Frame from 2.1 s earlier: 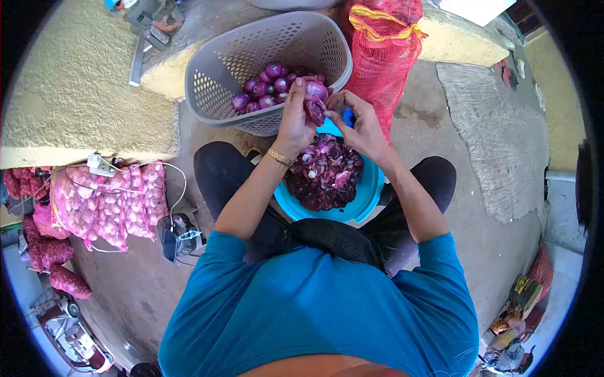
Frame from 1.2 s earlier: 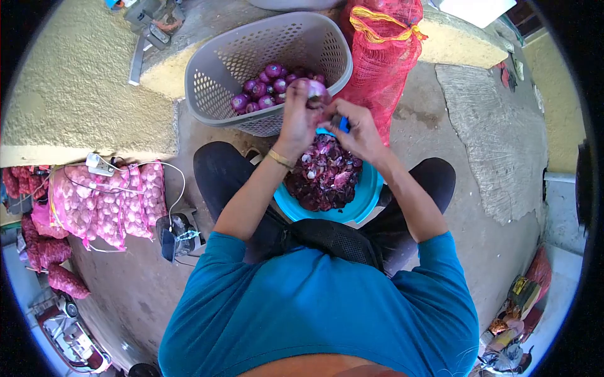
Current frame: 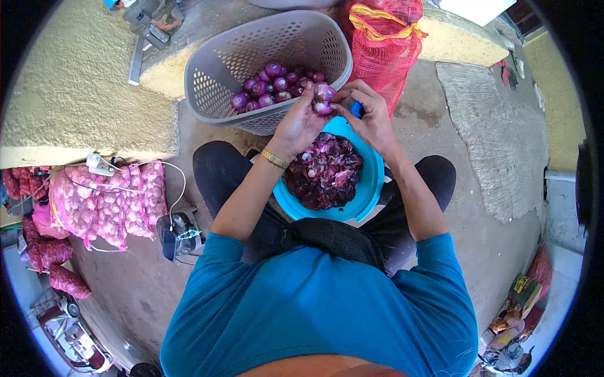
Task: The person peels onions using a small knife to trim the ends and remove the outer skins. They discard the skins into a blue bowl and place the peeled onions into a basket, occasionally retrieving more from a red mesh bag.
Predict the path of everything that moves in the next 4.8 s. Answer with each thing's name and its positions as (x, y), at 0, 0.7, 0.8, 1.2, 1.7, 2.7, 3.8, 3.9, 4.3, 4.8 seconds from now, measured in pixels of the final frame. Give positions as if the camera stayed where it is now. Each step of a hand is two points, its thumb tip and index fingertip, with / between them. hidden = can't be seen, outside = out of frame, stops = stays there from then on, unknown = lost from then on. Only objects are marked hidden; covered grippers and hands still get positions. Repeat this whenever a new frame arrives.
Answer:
small blue-handled knife: (357, 108) (365, 105) (357, 115) (355, 94) (341, 99) (335, 98) (334, 101) stops
left hand: (306, 84)/(328, 84) (298, 81)/(315, 81) (296, 79)/(315, 76) (298, 78)/(315, 77) (298, 81)/(322, 84) (301, 82)/(317, 83) stops
right hand: (337, 109)/(338, 99) (342, 107)/(345, 99) (340, 117)/(343, 109) (345, 95)/(344, 93) (319, 119)/(338, 99) (310, 113)/(339, 99) (315, 108)/(338, 99) (312, 114)/(336, 100) (306, 107)/(328, 98) (311, 112)/(334, 98)

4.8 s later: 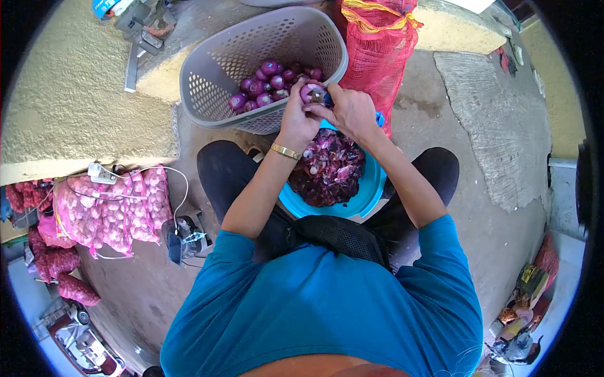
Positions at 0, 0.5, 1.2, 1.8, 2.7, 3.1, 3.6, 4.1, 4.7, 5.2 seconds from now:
peeled purple onion: (312, 94) (317, 102) (310, 95) (316, 95) (309, 94) (316, 97) (309, 93) (309, 92) (308, 96) (297, 91)
small blue-handled knife: (328, 99) (334, 102) (328, 104) (337, 96) (325, 102) (334, 100) (325, 101) (324, 100) (326, 100) (341, 105)
left hand: (299, 80)/(312, 82) (312, 83)/(320, 88) (300, 81)/(315, 82) (302, 73)/(320, 79) (294, 77)/(302, 81) (305, 78)/(319, 81) (288, 81)/(302, 79) (291, 78)/(306, 79) (289, 80)/(303, 82) (278, 78)/(301, 76)
right hand: (309, 111)/(332, 94) (315, 120)/(332, 96) (308, 110)/(330, 100) (321, 101)/(336, 92) (310, 109)/(328, 101) (321, 110)/(338, 95) (306, 108)/(328, 99) (307, 106)/(326, 94) (311, 105)/(326, 99) (323, 114)/(328, 105)

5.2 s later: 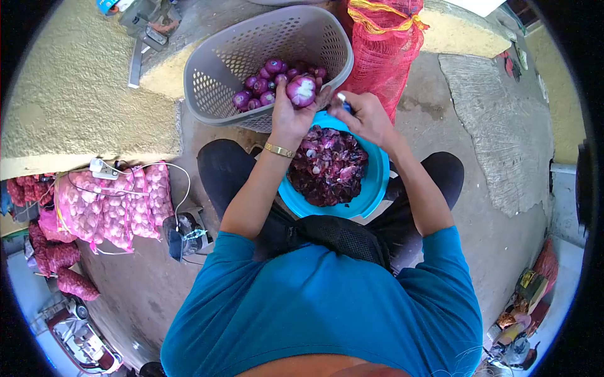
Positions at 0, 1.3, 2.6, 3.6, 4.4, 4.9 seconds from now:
peeled purple onion: (302, 90) (317, 90) (324, 91) (312, 82) (322, 88) (292, 80)
small blue-handled knife: (346, 106) (351, 99) (356, 93) (369, 86) (380, 88) (363, 98)
left hand: (283, 77)/(307, 75) (299, 76)/(317, 73) (311, 81)/(323, 73) (296, 73)/(316, 70) (309, 77)/(324, 75) (271, 73)/(291, 70)
right hand: (328, 113)/(333, 105) (326, 99)/(329, 92) (331, 91)/(339, 84) (350, 86)/(351, 81) (373, 59)/(367, 56) (342, 102)/(345, 95)

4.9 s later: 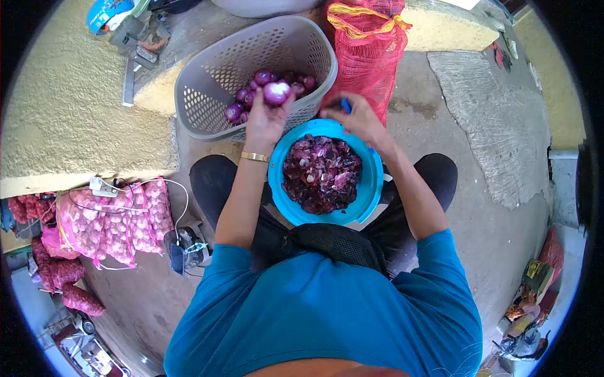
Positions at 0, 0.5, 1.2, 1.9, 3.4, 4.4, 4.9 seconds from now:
peeled purple onion: (277, 92) (269, 77) hidden hidden hidden hidden hidden
dark red unpeeled onion: hidden hidden hidden hidden hidden (362, 85) (323, 115)
small blue-handled knife: (346, 106) (344, 142) (396, 95) (397, 106) (394, 98) (404, 96) (409, 118)
red mesh bag with yellow drawstring: (364, 62) (364, 62) (377, 63) (376, 79) (367, 83) (384, 93) (358, 97)
left hand: (256, 87)/(276, 83) (266, 78)/(271, 72) (364, 76)/(366, 64) (358, 104)/(354, 102) (354, 111)/(354, 94) (361, 95)/(360, 76) (311, 111)/(324, 104)
right hand: (326, 111)/(329, 104) (340, 153)/(340, 141) (381, 57)/(386, 73) (382, 88)/(385, 92) (382, 87)/(387, 84) (381, 70)/(391, 85) (388, 89)/(398, 103)

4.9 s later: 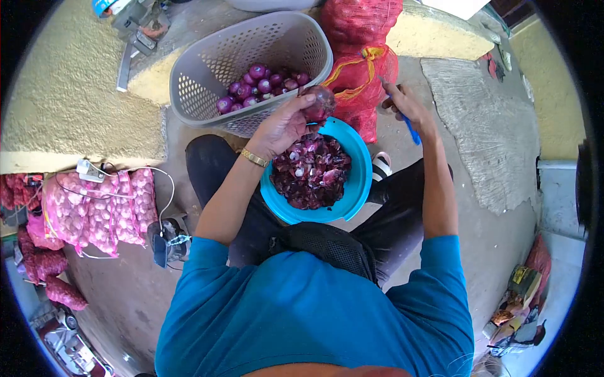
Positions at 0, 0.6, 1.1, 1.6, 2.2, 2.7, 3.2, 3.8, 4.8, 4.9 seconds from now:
dark red unpeeled onion: (318, 103) (305, 100) (301, 102) (306, 106) (308, 112) (312, 109) (310, 112) (312, 118) (312, 112) (312, 110)
small blue-handled knife: (401, 113) (358, 117) (345, 103) (332, 102) (329, 106) (334, 104) (329, 107) (329, 114) (331, 110) (331, 106)
left hand: (306, 97)/(319, 93) (290, 88)/(307, 87) (288, 86)/(308, 90) (282, 81)/(314, 91) (290, 81)/(320, 93) (298, 82)/(322, 96) (297, 81)/(320, 89) (308, 93)/(322, 100) (302, 92)/(316, 98) (301, 91)/(316, 97)
right hand: (382, 83)/(391, 99) (346, 92)/(343, 98) (333, 88)/(331, 93) (311, 121)/(329, 103) (308, 128)/(332, 106) (310, 123)/(336, 104) (307, 133)/(335, 107) (308, 139)/(334, 112) (306, 131)/(329, 103) (305, 129)/(330, 101)

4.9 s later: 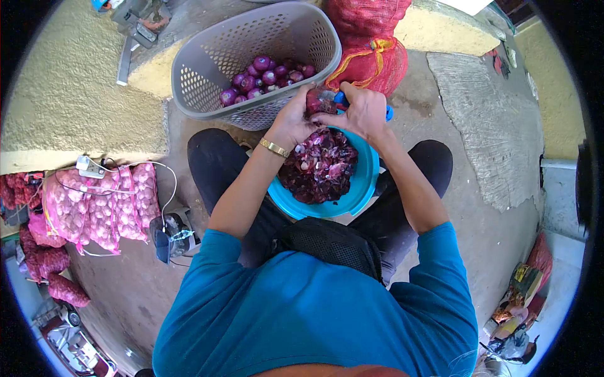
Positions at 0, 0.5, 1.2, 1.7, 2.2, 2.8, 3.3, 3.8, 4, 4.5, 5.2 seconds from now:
dark red unpeeled onion: (321, 102) (321, 104) (315, 102) (310, 104) (312, 100) (310, 97) (307, 97) (315, 105) (320, 100) (320, 102) (314, 98)
small blue-handled knife: (342, 98) (340, 99) (335, 105) (330, 103) (333, 99) (333, 99) (326, 102) (338, 100) (345, 96) (340, 96) (334, 103)
left hand: (310, 82)/(325, 88) (311, 84)/(325, 89) (304, 82)/(316, 84) (295, 86)/(307, 88) (302, 79)/(314, 84) (297, 72)/(314, 80) (291, 77)/(299, 77) (306, 77)/(325, 89) (304, 72)/(329, 84) (306, 70)/(332, 91) (303, 77)/(320, 86)
right hand: (315, 122)/(340, 93) (315, 122)/(339, 92) (310, 118)/(334, 104) (307, 117)/(333, 102) (311, 114)/(333, 97) (313, 110)/(330, 96) (308, 104)/(324, 101) (321, 120)/(342, 97) (322, 120)/(345, 94) (317, 117)/(342, 93) (313, 111)/(333, 102)

